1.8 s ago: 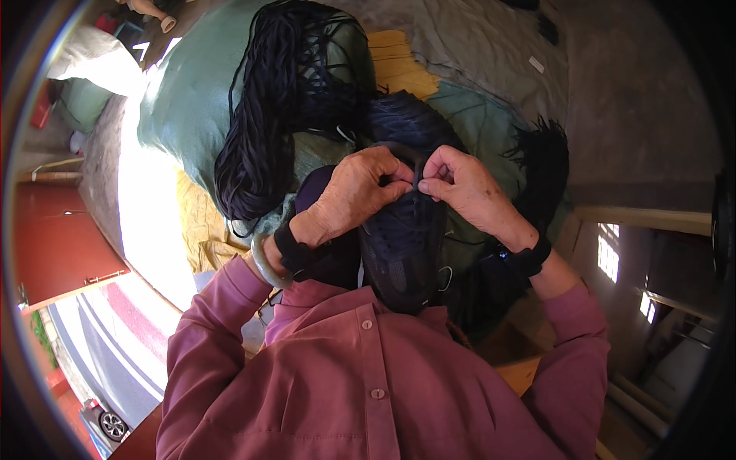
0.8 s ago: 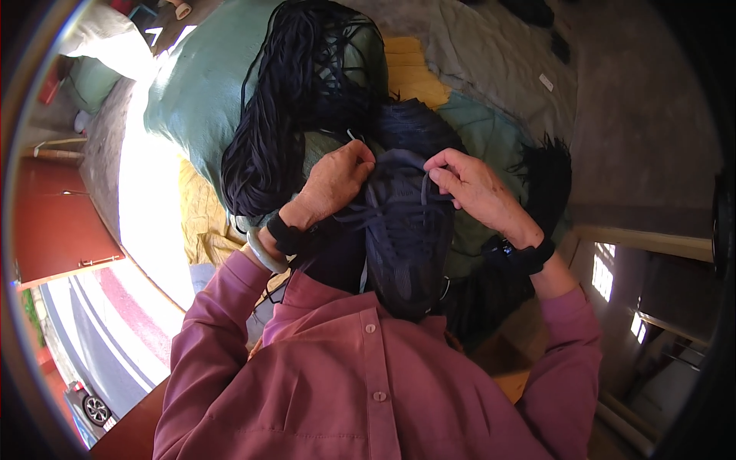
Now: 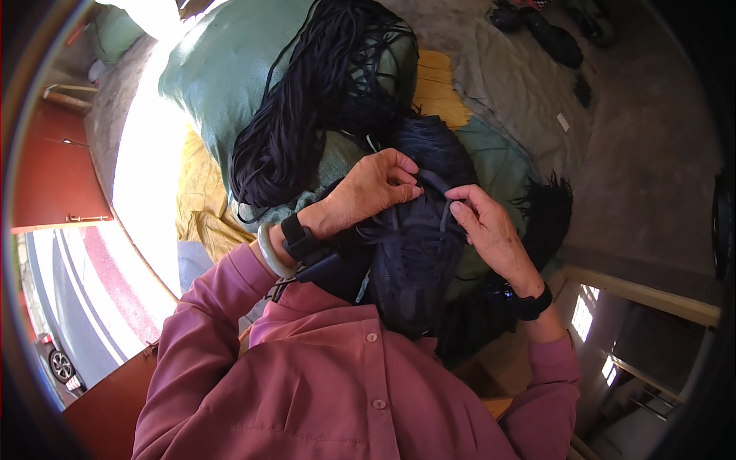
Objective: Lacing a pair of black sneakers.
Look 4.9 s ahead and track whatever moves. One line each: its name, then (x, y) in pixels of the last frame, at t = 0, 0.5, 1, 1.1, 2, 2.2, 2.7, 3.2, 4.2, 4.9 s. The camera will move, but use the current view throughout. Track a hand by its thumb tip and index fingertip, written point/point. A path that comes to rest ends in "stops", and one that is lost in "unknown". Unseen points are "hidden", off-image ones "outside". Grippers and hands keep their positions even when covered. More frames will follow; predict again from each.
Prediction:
black sneaker: (416, 253) (415, 255) (416, 255) (415, 253) (416, 257) (416, 257) (417, 256) (416, 250) (348, 206) (308, 170)
black sneaker: hidden hidden hidden hidden hidden hidden hidden hidden (410, 263) (436, 240)
black shoelace: (412, 224) (412, 220) (414, 216) (413, 216) (415, 227) (414, 227) (414, 227) (411, 229) (327, 179) (283, 144)
left hand: (416, 190)/(411, 174) (414, 189)/(414, 167) (415, 180)/(417, 162) (414, 174)/(416, 158) (421, 182)/(425, 170) (420, 184)/(421, 171) (418, 186)/(420, 172) (399, 177)/(402, 161) (343, 166)/(356, 133) (309, 138)/(323, 114)
right hand: (453, 205)/(451, 199) (454, 208)/(452, 200) (455, 205)/(453, 197) (454, 205)/(452, 197) (466, 201)/(455, 188) (465, 204)/(455, 186) (455, 199)/(451, 189) (454, 185)/(449, 193) (441, 189)/(437, 203) (497, 195)/(490, 175)

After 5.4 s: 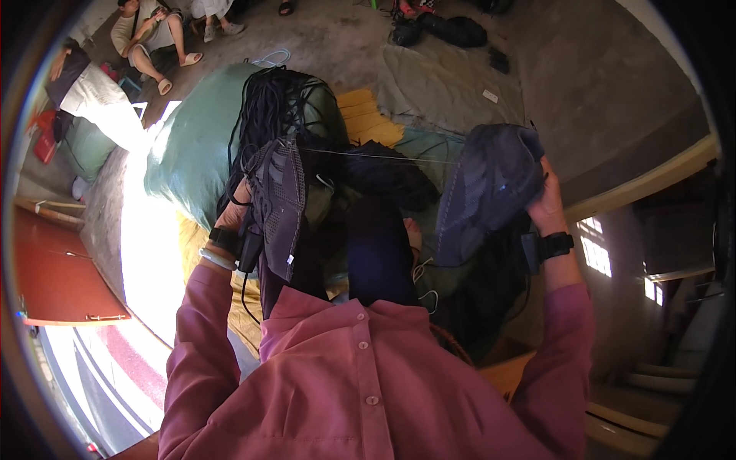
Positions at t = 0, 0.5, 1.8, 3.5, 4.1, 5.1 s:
black sneaker: (279, 207) (321, 229) hidden hidden hidden hidden
black sneaker: (489, 190) (536, 230) (364, 237) (369, 239) (361, 235) (361, 235)
black shoelace: (255, 201) (296, 229) hidden hidden hidden hidden
black shoelace: hidden hidden hidden hidden (243, 204) (323, 247)
left hand: (272, 183)/(280, 167) (294, 176)/(300, 171) (332, 164)/(355, 187) (247, 208)/(236, 206) (242, 208)/(243, 210) (338, 296)/(337, 285)
right hand: (533, 161)/(522, 143) (564, 192)/(551, 162) (386, 175)/(374, 155) (402, 179)/(394, 178) (414, 201)/(407, 198) (327, 238)/(311, 255)

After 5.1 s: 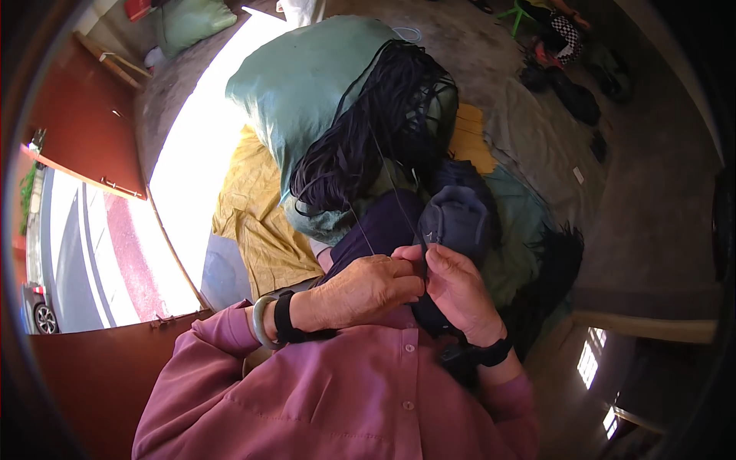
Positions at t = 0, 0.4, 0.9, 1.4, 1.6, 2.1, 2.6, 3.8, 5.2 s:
black sneaker: (453, 236) (453, 236) (453, 236) (453, 236) (453, 236) (453, 236) (453, 236) (453, 257) (456, 250)
black shoelace: (421, 251) (488, 283) (458, 278) (394, 220) (340, 274) (369, 288) (477, 275) (477, 280) (455, 263)
left hand: (406, 302)/(413, 292) (382, 280)/(382, 273) (334, 209)/(333, 203) (163, 100)/(168, 114) (126, 175)/(134, 184) (249, 248)/(249, 247) (422, 263)/(422, 258) (439, 269)/(436, 255) (440, 266)/(445, 252)
right hand: (434, 246)/(405, 252) (614, 266)/(611, 260) (618, 341)/(620, 332) (589, 302)/(583, 292) (592, 302)/(585, 295) (595, 332)/(592, 327) (485, 281)/(480, 275) (465, 276)/(468, 271) (463, 269)/(465, 260)

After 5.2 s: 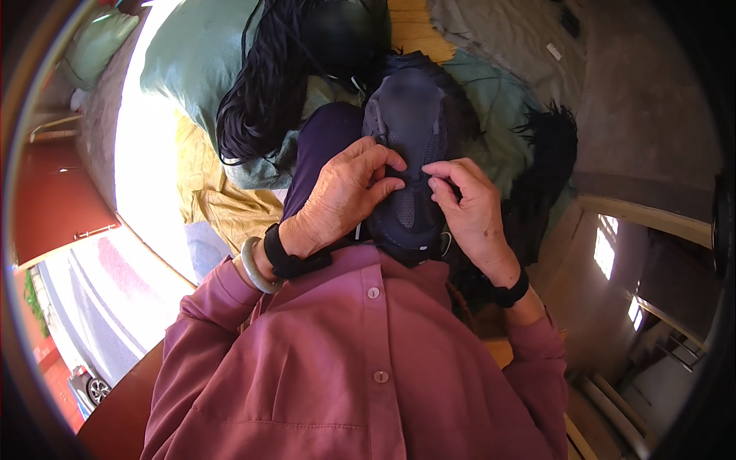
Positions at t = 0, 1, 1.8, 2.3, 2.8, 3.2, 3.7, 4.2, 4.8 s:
black sneaker: (407, 164) (405, 180) stops
black shoelace: (416, 178) (388, 172) hidden (402, 227) (385, 209) (394, 206) (424, 179) (469, 139) (555, 84)
left hand: (398, 187)/(399, 169) (103, 213)/(100, 218) (27, 228)/(25, 233) (231, 144)/(219, 137) (359, 168)/(372, 153) (358, 174)/(378, 148) (369, 157)/(392, 134) (400, 164)/(406, 145) (461, 138)/(468, 122)
right hand: (430, 184)/(428, 172) (556, 178)/(542, 169) unknown

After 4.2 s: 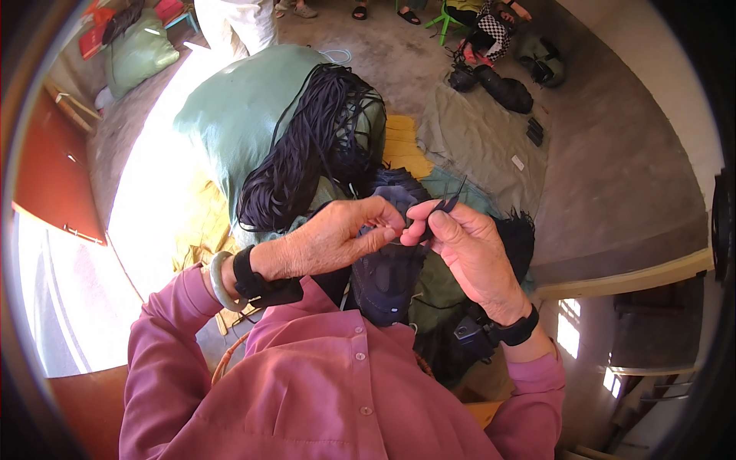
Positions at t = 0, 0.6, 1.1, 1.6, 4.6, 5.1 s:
black shoelace: (432, 221) (473, 186) (482, 183) (462, 207) (469, 225) (473, 237)
left hand: (392, 235)/(396, 227) (428, 217)/(433, 213) (483, 128)/(488, 128) (477, 140)/(473, 140) (394, 239)/(404, 237) (428, 236)/(424, 235)
right hand: (436, 216)/(409, 214) (514, 141)/(482, 133) (501, 142)/(465, 133) (475, 154)/(449, 173) unknown

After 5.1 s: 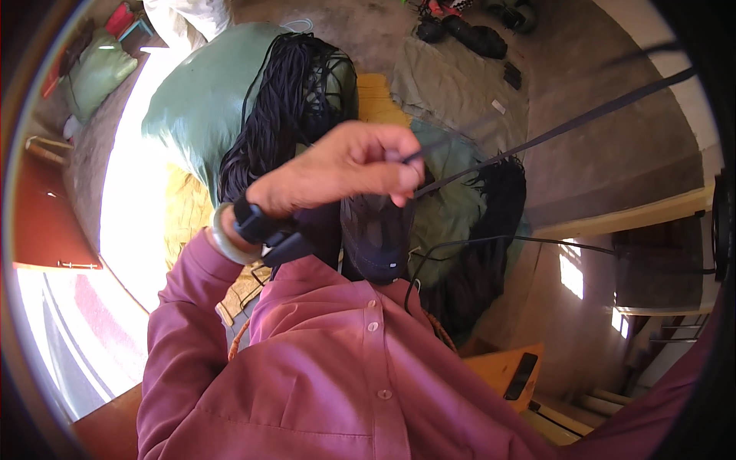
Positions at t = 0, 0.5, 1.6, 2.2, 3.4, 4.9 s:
black sneaker: (378, 219) (378, 219) (375, 209) (376, 204) (379, 202) (376, 212)
black shoelace: (460, 175) (383, 207) (372, 218) (373, 212) (353, 219) (381, 233)
left hand: (410, 179)/(406, 180) (221, 207)/(220, 203) (347, 229)/(342, 226) (346, 214)/(338, 211) (283, 164)/(278, 163) (381, 220)/(377, 220)

